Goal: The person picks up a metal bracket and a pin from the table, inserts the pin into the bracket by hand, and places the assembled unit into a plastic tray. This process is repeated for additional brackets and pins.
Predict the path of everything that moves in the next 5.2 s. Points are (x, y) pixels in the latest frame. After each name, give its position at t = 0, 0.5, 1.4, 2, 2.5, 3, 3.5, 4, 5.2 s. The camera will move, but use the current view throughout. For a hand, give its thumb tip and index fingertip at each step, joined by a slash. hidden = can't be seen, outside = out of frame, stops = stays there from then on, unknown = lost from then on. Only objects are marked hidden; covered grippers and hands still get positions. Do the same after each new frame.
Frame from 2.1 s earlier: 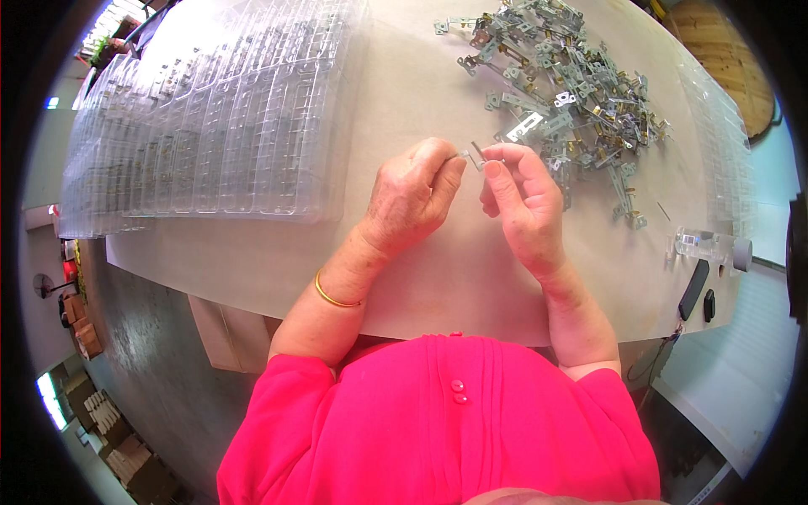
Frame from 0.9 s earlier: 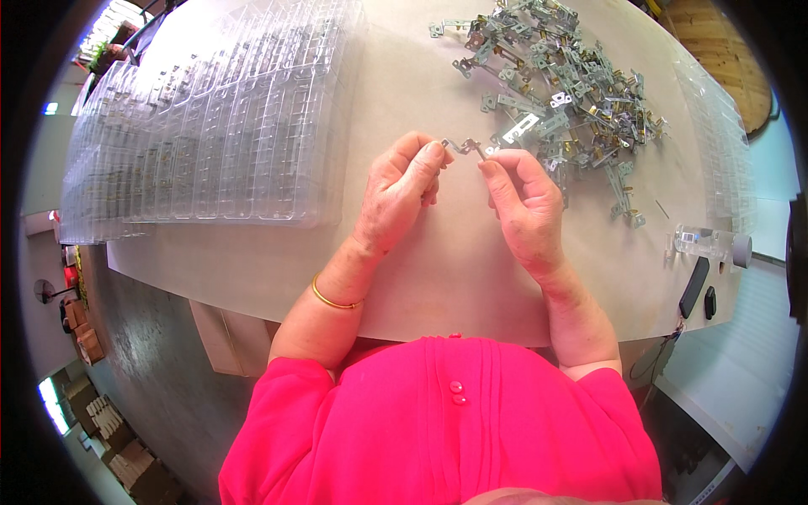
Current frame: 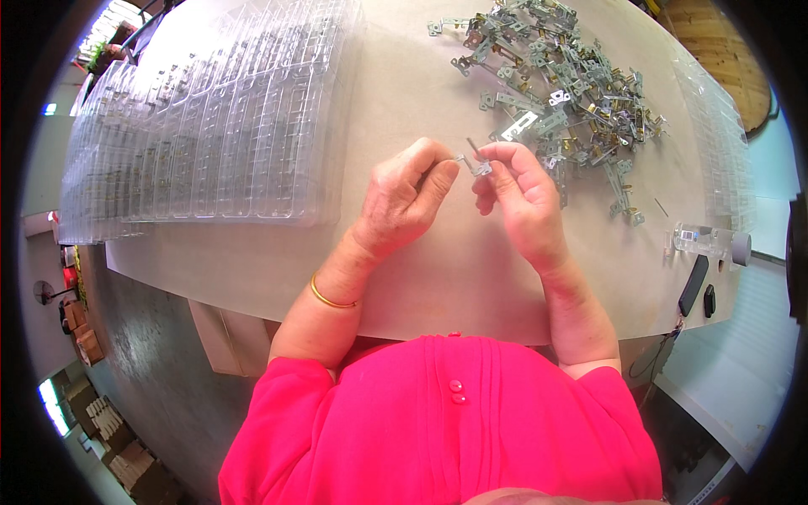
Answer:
thin metal pin: (476, 150) (493, 150) (514, 139) (477, 156) (467, 167) (471, 166) (499, 137) (512, 146) hidden
slotted metal bracket: (465, 162) (479, 179) (488, 173) (466, 141) (468, 140) (477, 150) (474, 149) (492, 168) (309, 117)
left hand: (451, 163)/(445, 169) (469, 183)/(463, 182) (470, 188)/(473, 153) (460, 169)/(464, 123) (464, 177)/(457, 124) (471, 188)/(471, 135) (460, 174)/(465, 130) (478, 192)/(486, 155) (290, 167)/(266, 147)
right hand: (489, 163)/(480, 157) (498, 160)/(489, 154) (518, 151)/(507, 148) (485, 169)/(484, 166) (483, 176)/(484, 166) (488, 169)/(491, 164) (509, 154)/(508, 145) (528, 151)/(517, 146) (391, 243)/(389, 238)

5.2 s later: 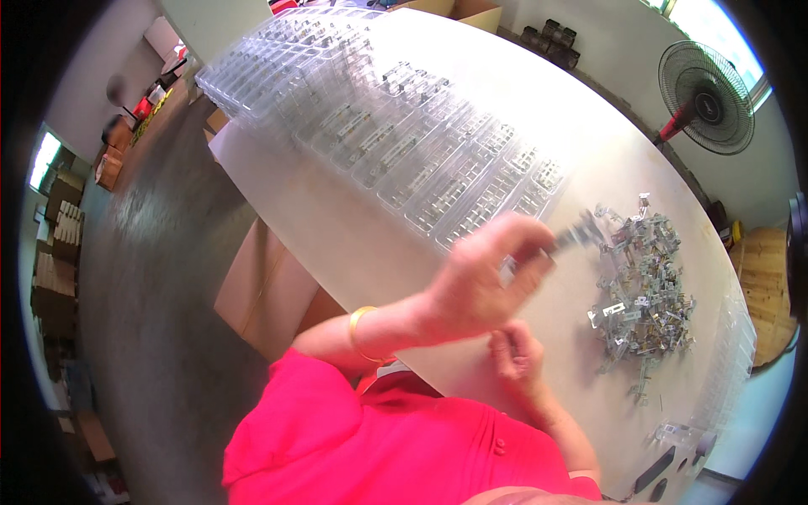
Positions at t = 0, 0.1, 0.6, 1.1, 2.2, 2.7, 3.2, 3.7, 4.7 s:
slotted metal bracket: (562, 241) (524, 172) (451, 79) (453, 88) (459, 93) hidden hidden hidden hidden
left hand: (544, 261)/(545, 242) (504, 198)/(503, 181) (450, 84)/(440, 82) (450, 92)/(444, 89) (446, 74)/(439, 78) (555, 321)/(563, 315) (601, 322)/(603, 322) (612, 351)/(622, 349) (625, 348)/(636, 342)
right hand: (493, 335)/(494, 331) (465, 340)/(466, 336) (442, 353)/(444, 347) (440, 357)/(442, 350) (440, 356)/(442, 347) (453, 340)/(447, 329) (434, 365)/(420, 348) (438, 369)/(417, 360) (421, 406)/(406, 386)

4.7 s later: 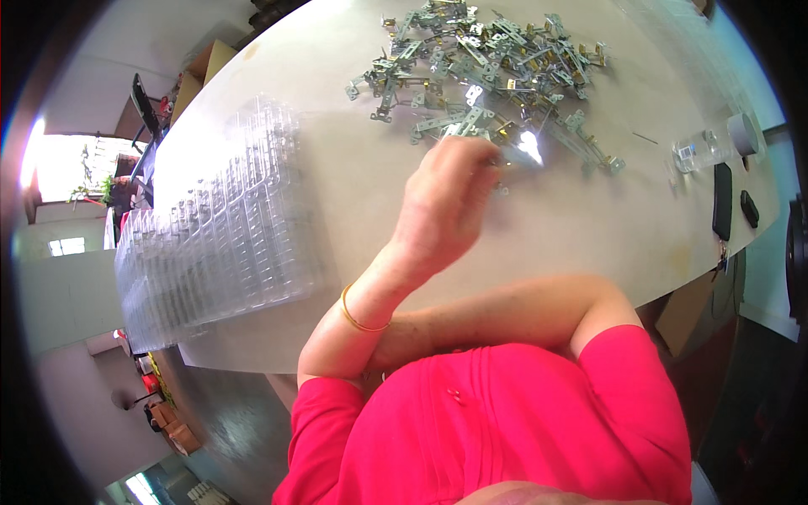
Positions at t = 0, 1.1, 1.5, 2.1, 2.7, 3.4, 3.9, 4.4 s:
thin metal pin: hidden (409, 190) (415, 193) (416, 190) (430, 187) (426, 189) stops
slotted metal bracket: (508, 154) (394, 186) (399, 189) (396, 188) (416, 205) (424, 198) (395, 195) (396, 194)
left hand: (489, 169)/(490, 150) (385, 188)/(395, 187) (392, 192)/(399, 194) (392, 192)/(394, 188) (422, 205)/(416, 197) (420, 204)/(423, 203) (387, 191)/(403, 192) (388, 195)/(398, 196)
right hand: (383, 398)/(352, 398) (421, 202)/(416, 204) (424, 202)/(421, 205) (426, 203)/(425, 197) (440, 198)/(434, 191) (446, 183)/(445, 182) (430, 201)/(433, 199) (431, 200)/(436, 201)

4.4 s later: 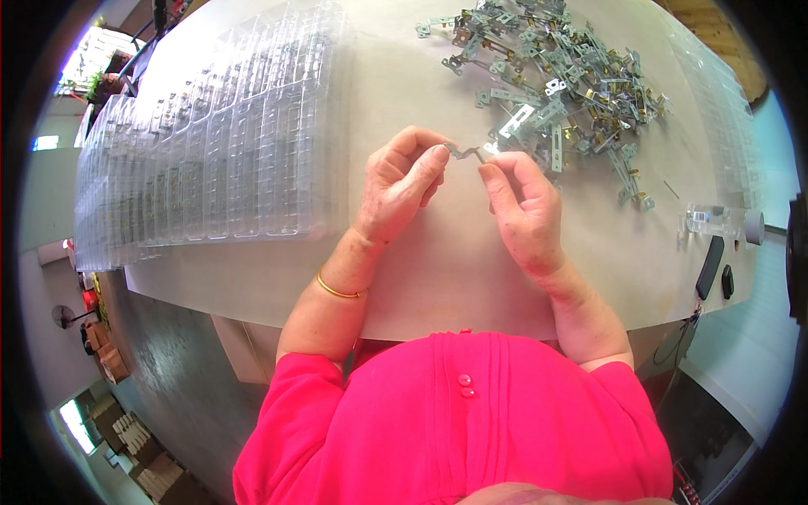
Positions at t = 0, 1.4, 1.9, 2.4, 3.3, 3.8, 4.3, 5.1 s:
thin metal pin: (480, 158) (490, 162) (494, 156) (498, 150) (476, 157) (472, 158) (514, 147) (479, 154)
slotted metal bracket: (451, 150) (456, 170) (468, 157) (438, 141) (450, 152) (454, 162) (463, 167) (446, 154)
left hand: (444, 149)/(450, 154) (455, 158)/(460, 170) (436, 151)/(463, 135) (419, 137)/(447, 138) (454, 158)/(450, 176) (460, 174)/(446, 180) (468, 178)/(457, 192) (444, 158)/(443, 179)
right hand: (485, 170)/(487, 173) (491, 172)/(494, 166) (518, 159)/(510, 153) (498, 164)/(492, 158) (484, 173)/(482, 170) (483, 175)/(487, 157) (508, 162)/(512, 158) (487, 168)/(485, 169)

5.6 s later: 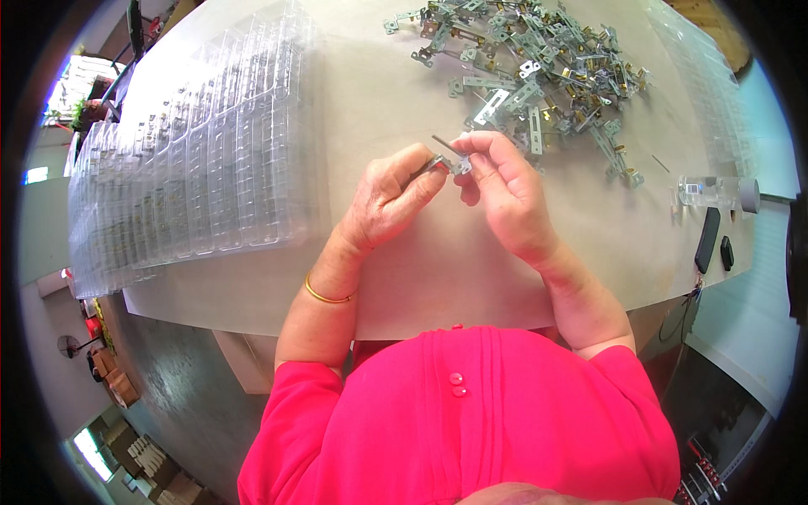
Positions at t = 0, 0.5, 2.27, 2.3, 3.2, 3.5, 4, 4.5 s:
thin metal pin: (444, 144) (467, 141) (462, 147) (456, 155) hidden hidden hidden (453, 161)
slotted metal bracket: (437, 163) (449, 183) (450, 152) (450, 152) (458, 141) (477, 155) (472, 136) (329, 112)
left hand: (439, 172)/(430, 181) (456, 191)/(444, 191) (455, 175)/(450, 144) (455, 175)/(451, 144) (448, 166)/(455, 155) (468, 177)/(472, 154) (465, 163)/(452, 151) (327, 142)/(308, 136)
right hand: (469, 155)/(458, 147) (470, 157)/(464, 145) (468, 163)/(470, 158) (467, 164)/(469, 159) (493, 135)/(480, 128) (504, 136)/(492, 131) (516, 128)/(504, 120) (458, 171)/(451, 169)

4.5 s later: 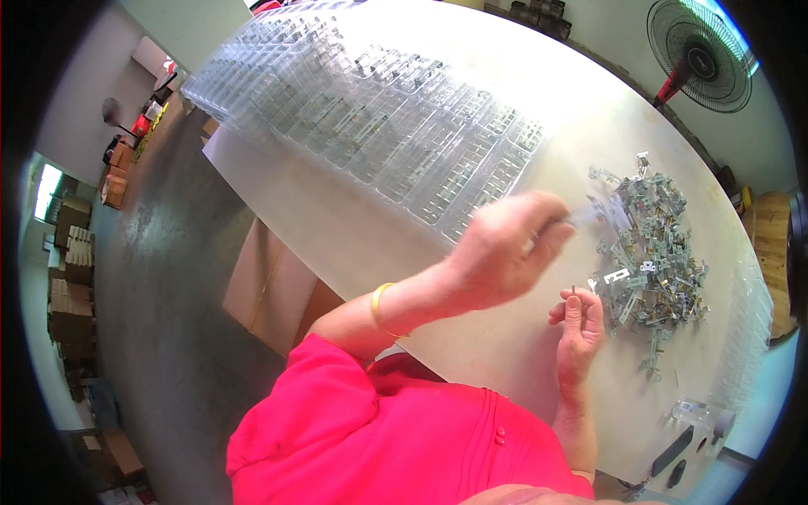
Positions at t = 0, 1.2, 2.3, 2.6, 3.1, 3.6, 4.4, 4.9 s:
thin metal pin: (573, 290) (561, 288) hidden hidden hidden (495, 319) (582, 279) (580, 277)
slotted metal bracket: (581, 217) (401, 132) hidden hidden hidden hidden hidden hidden
slotted metal bracket: hidden hidden hidden hidden hidden (636, 246) (568, 260) (566, 265)
left hand: (563, 229)/(559, 216) (401, 135)/(386, 140) (607, 287)/(608, 283) (617, 280)/(619, 275) (627, 281)/(618, 271) (624, 249)/(619, 248) (563, 258)/(555, 269) (561, 264)/(552, 269)
right hand: (572, 299)/(568, 294) (562, 296)/(559, 294) (501, 326)/(503, 323) (498, 327)/(505, 326) (500, 325)/(499, 308) (507, 329)/(503, 323) (583, 291)/(575, 288) (579, 291)/(581, 283)

